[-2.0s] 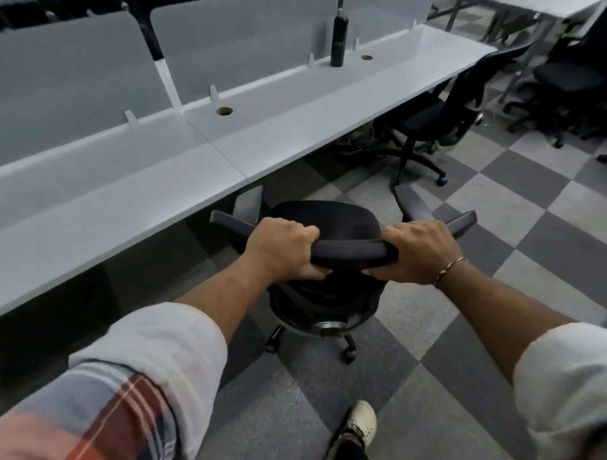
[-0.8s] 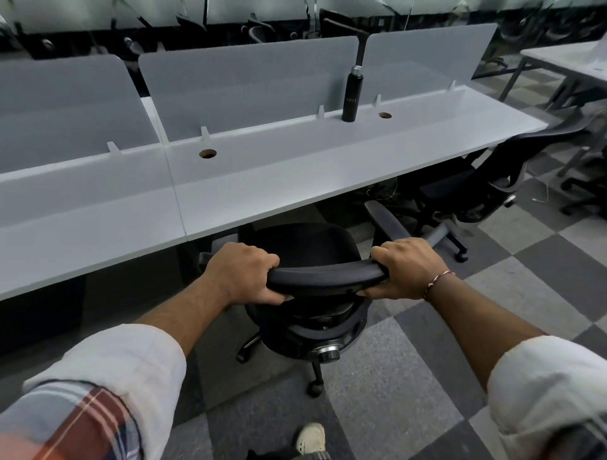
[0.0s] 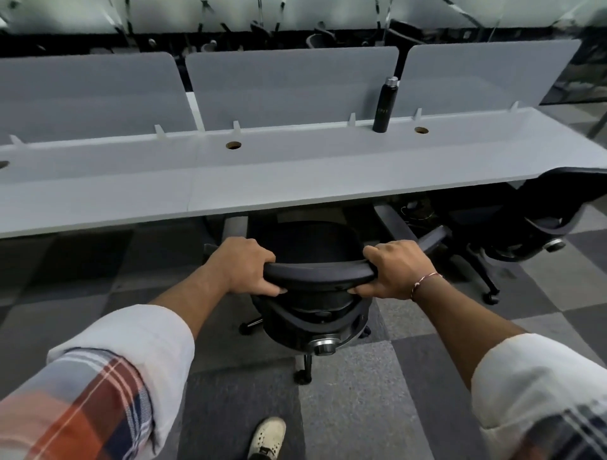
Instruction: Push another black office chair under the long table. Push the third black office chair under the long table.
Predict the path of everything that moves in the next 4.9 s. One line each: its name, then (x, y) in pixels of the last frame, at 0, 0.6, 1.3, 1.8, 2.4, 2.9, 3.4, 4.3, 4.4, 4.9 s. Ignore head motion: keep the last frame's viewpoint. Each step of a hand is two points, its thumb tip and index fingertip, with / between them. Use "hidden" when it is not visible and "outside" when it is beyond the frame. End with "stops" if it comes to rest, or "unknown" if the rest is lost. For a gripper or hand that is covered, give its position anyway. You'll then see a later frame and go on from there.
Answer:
black office chair: (311, 289) (341, 321) (363, 365) (356, 321) (352, 261) (356, 237) (353, 238) (363, 222) stops
left hand: (286, 287)/(265, 270) (346, 373)/(314, 340) outside/(375, 441) (400, 366)/(356, 334) (375, 226)/(346, 214) (379, 178)/(350, 173) (386, 186)/(357, 174) (357, 280)/(324, 257) (348, 293)/(311, 268) (259, 384)/(215, 366)
right hand: (352, 290)/(376, 265) (431, 378)/(453, 341) outside/(537, 442) (454, 360)/(475, 328) (415, 224)/(431, 206) (411, 173)/(423, 161) (413, 182)/(424, 166) (359, 281)/(349, 253) (346, 292)/(335, 264) (261, 368)/(241, 326)

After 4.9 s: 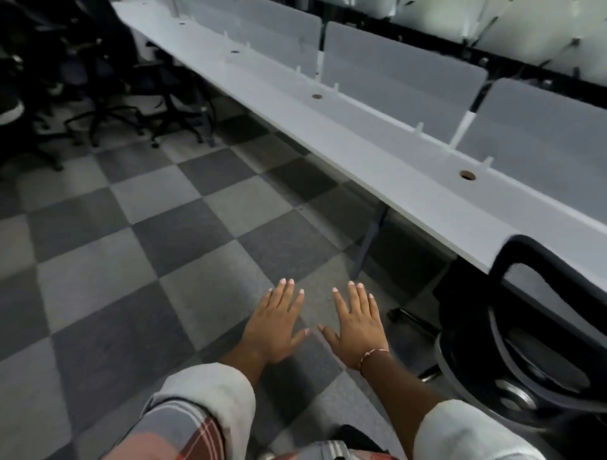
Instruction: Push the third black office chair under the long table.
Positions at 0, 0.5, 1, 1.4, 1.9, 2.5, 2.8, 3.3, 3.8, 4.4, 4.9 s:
black office chair: (159, 76) (159, 76) (159, 76) (159, 76) (159, 76) (159, 76) (159, 76) (159, 76) (159, 76) (159, 76) (146, 78)
left hand: (309, 327)/(300, 288) (247, 265)/(234, 247) (213, 207)/(196, 202) (166, 155)/(152, 152) (148, 113)/(140, 116) (133, 86)/(124, 86) (110, 72)/(105, 72) (96, 59)/(91, 57) (92, 43)/(85, 38) (75, 30)/(74, 20) (68, 13)/(69, 7)
right hand: (320, 321)/(335, 285) (255, 257)/(264, 239) (217, 199)/(218, 187) (173, 151)/(184, 143) (154, 120)/(166, 113) (135, 84)/(142, 79) (119, 75)/(123, 66) (105, 63)/(109, 53) (97, 43)/(98, 33) (82, 31)/(79, 18) outside

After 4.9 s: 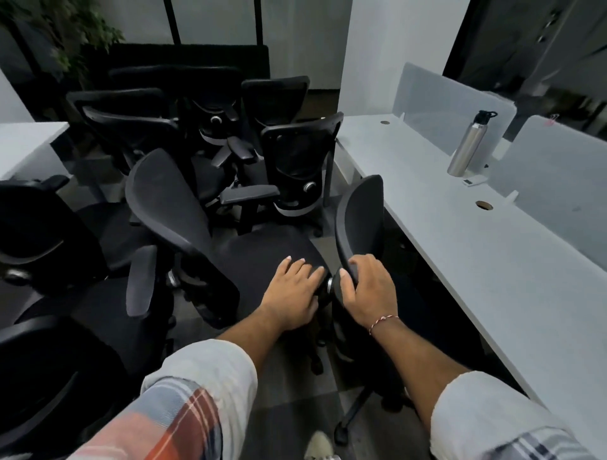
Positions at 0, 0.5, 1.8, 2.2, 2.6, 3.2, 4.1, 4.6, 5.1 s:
black office chair: (377, 308) (373, 303) (390, 340) (392, 362) (393, 378) (372, 394) (333, 443) outside outside
left hand: (316, 298)/(320, 268) (319, 235)/(320, 227) (346, 280)/(356, 268) (373, 347)/(367, 314) (378, 407)/(368, 362) (306, 419)/(311, 368) outside outside outside
right hand: (343, 272)/(350, 268) (329, 229)/(347, 223) (375, 326)/(367, 303) (384, 365)/(417, 363) (388, 421)/(428, 423) (313, 429)/(351, 451) outside outside outside

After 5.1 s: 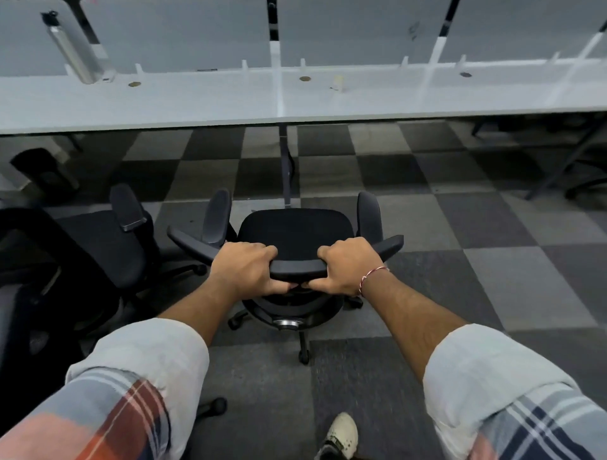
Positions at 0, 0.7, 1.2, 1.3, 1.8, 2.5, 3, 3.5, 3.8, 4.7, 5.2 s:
black office chair: (294, 270) (329, 295) (374, 251) (388, 241) (437, 199) (472, 138) (517, 122) (583, 114) (605, 108) outside outside
left hand: (296, 283)/(265, 266) (323, 310)/(297, 278) (364, 258)/(341, 230) (377, 248)/(356, 221) (427, 205)/(406, 183) (473, 143)/(457, 127) (518, 126)/(503, 112) (586, 116)/(569, 104) (603, 110)/(587, 101) outside outside
right hand: (305, 278)/(327, 263) (331, 308)/(366, 301) (368, 258)/(400, 255) (382, 248)/(414, 246) (431, 203)/(458, 203) (474, 144)/(497, 146) (522, 128)/(545, 131) (589, 118)/outside outside outside outside

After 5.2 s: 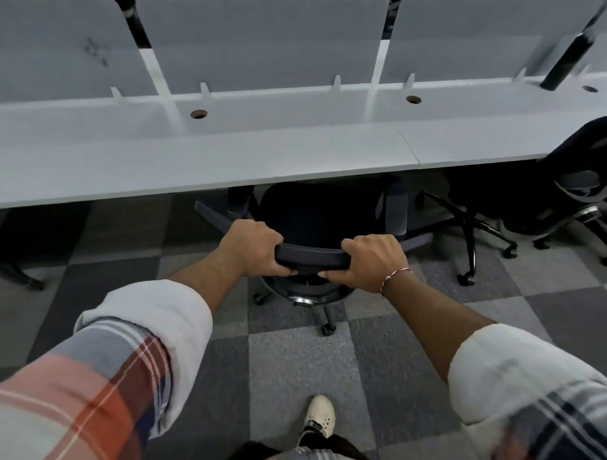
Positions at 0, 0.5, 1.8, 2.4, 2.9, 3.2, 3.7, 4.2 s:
black office chair: (313, 254) (316, 337) outside outside (370, 431) (325, 340) (315, 241) (331, 180)
left hand: (298, 269)/(269, 254) (315, 362)/(274, 345) outside outside (378, 457)/(323, 427) (326, 359)/(283, 339) (316, 249)/(282, 237) (329, 181)/(303, 173)
right hand: (320, 272)/(354, 259) (341, 366)/(381, 345) outside outside (422, 446)/(454, 401) (363, 353)/(399, 328) (344, 242)/(373, 229) (355, 174)/(372, 164)

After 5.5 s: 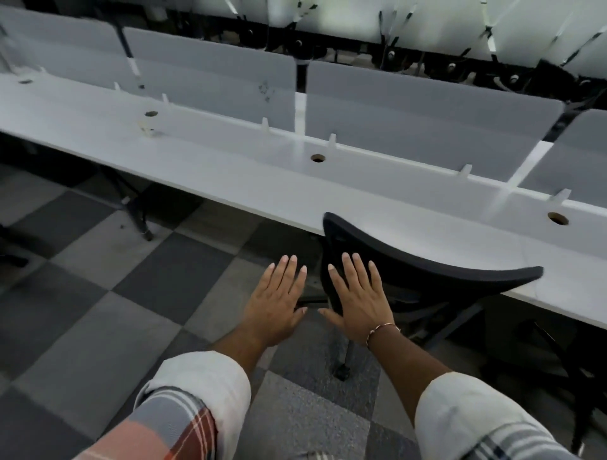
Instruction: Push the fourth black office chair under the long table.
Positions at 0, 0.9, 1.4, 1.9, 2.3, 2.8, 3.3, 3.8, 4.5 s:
left hand: (306, 307)/(299, 270) (70, 347)/(55, 322) outside outside outside outside outside outside outside
right hand: (321, 310)/(334, 270) (80, 326)/(100, 287) outside/(2, 266) outside outside outside outside outside outside

